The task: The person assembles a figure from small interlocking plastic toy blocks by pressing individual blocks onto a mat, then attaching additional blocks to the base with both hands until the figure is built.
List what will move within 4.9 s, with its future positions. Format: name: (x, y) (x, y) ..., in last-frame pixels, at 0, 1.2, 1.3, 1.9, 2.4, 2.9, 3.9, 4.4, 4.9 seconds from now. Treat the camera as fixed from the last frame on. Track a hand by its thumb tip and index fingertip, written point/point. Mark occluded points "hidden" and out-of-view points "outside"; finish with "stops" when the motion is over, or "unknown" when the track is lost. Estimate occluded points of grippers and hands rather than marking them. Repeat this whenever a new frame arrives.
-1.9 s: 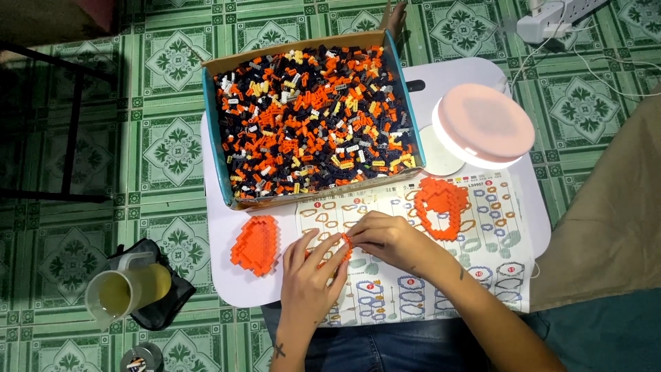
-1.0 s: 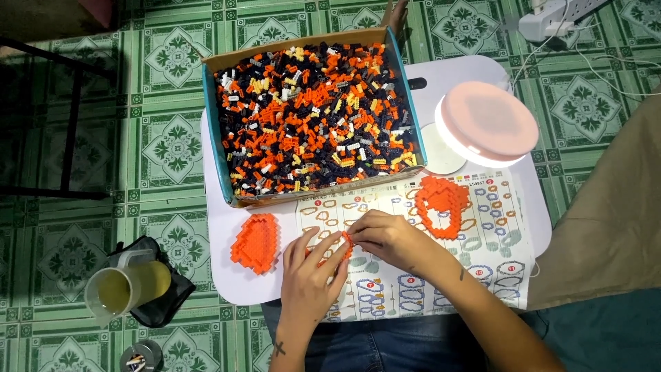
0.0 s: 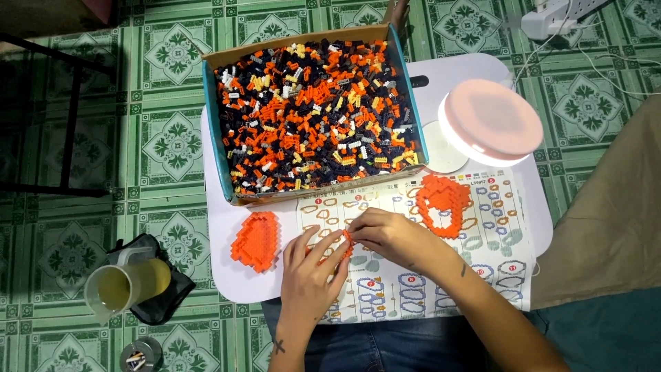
small orange block: hidden hidden hidden hidden hidden hidden hidden (353, 221) (373, 250)
right hand: (362, 245)/(352, 237) (363, 245)/(354, 230) (362, 244)/(353, 229) (362, 248)/(341, 229) (359, 248)/(343, 231) (356, 249)/(342, 230) (310, 133)/(308, 123) (356, 225)/(351, 212) (374, 264)/(370, 245)

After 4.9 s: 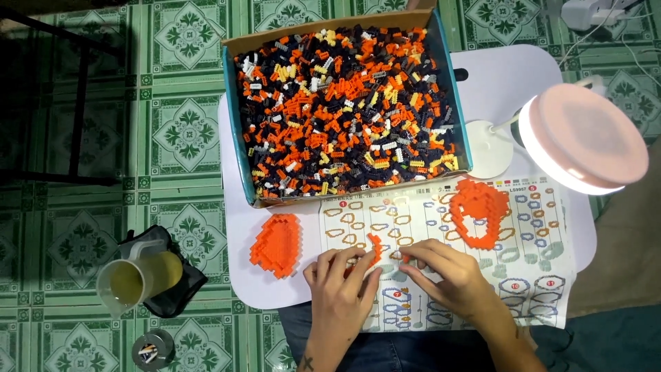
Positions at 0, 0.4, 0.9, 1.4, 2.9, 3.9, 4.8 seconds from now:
curved orange block assembly: (375, 251) (375, 250) (375, 251) (376, 251) (386, 256) (372, 228) (371, 230)
small orange block: (406, 258) (400, 255) (395, 255) (393, 255) (400, 241) (394, 261) (394, 263)
left hand: (379, 273)/(374, 254) (377, 271)/(374, 254) (376, 271)/(373, 253) (378, 269)/(373, 253) (379, 279)/(390, 259) stops
right hand: (406, 273)/(403, 253) (409, 266)/(404, 252) (405, 265)/(399, 252) (403, 265)/(399, 253) (407, 251)/(398, 236) (407, 267)/(398, 256) (415, 267)/(396, 257)

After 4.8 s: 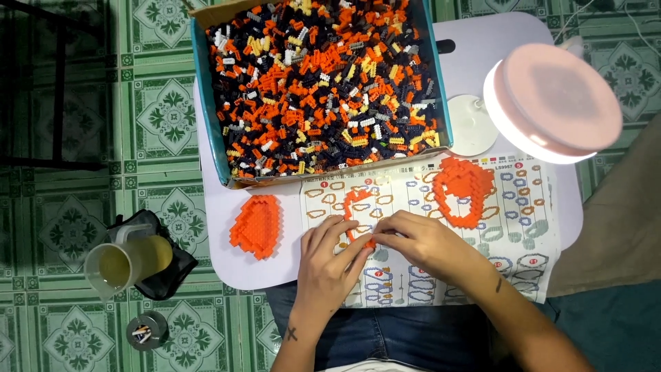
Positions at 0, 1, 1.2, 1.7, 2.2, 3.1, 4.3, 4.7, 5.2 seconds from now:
right hand: (393, 247)/(374, 238) (385, 245)/(377, 239) (385, 246)/(378, 238) (386, 245)/(377, 235) (385, 246)/(373, 239) (383, 248)/(370, 237) stops

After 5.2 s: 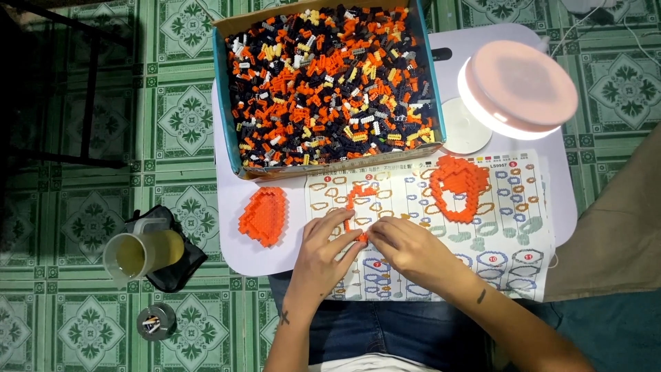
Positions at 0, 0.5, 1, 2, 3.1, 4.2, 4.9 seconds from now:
curved orange block assembly: (351, 205) (351, 205) (350, 205) (341, 229) (360, 235) (351, 233) (364, 211)
small orange block: (365, 238) (364, 238) (364, 238) hidden (378, 216) (382, 252) (370, 249)
left hand: (362, 246)/(362, 232) (361, 247)/(361, 232) (361, 247)/(361, 232) (366, 253)/(355, 240) (355, 222)/(360, 208) (359, 265)/(366, 254) (360, 249)/(358, 231)
right hand: (381, 245)/(369, 231) (380, 244)/(368, 230) (383, 243)/(368, 230) (388, 243)/(379, 229) (381, 218)/(375, 209) (388, 262)/(383, 249) (377, 259)/(373, 244)

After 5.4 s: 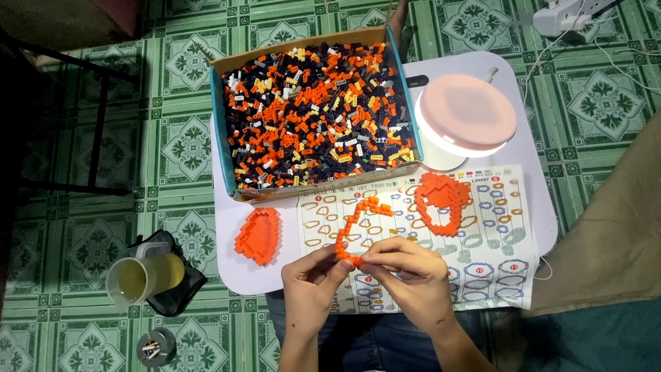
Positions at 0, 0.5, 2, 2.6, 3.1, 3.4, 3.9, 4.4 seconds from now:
curved orange block assembly: (350, 222) (352, 224) (357, 256) (347, 260) (348, 258) (338, 248) (338, 240) (337, 238)
left hand: (351, 263)/(345, 247) (350, 267)/(347, 249) (346, 277)/(344, 256) (325, 268)/(323, 240) (329, 256)/(337, 225) (329, 253)/(328, 232) (333, 263)/(331, 246) (331, 261)/(330, 246)
right hand: (366, 270)/(363, 260) (366, 271)/(362, 260) (380, 260)/(381, 231) (364, 280)/(363, 263) (352, 271)/(341, 233) (352, 259)/(344, 239) (351, 253)/(348, 236) (348, 246)/(338, 225)

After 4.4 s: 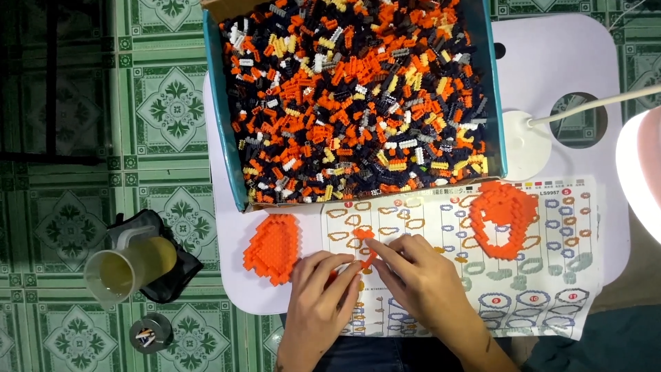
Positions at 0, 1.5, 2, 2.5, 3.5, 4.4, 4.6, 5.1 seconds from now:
curved orange block assembly: (367, 255) (389, 257) (390, 256) (389, 255) (387, 245) (388, 235) stops
left hand: (359, 282)/(358, 266) (372, 284)/(373, 269) (373, 284)/(373, 269) (372, 283)/(372, 267) (386, 286)/(389, 267) (375, 267)/(373, 253) stops
right hand: (379, 264)/(369, 241) (349, 174)/(351, 165) (363, 168)/(366, 164) (367, 178)/(365, 168) (419, 273)/(414, 255) (403, 277)/(402, 263) (391, 275)/(388, 264) (388, 272)/(385, 262)

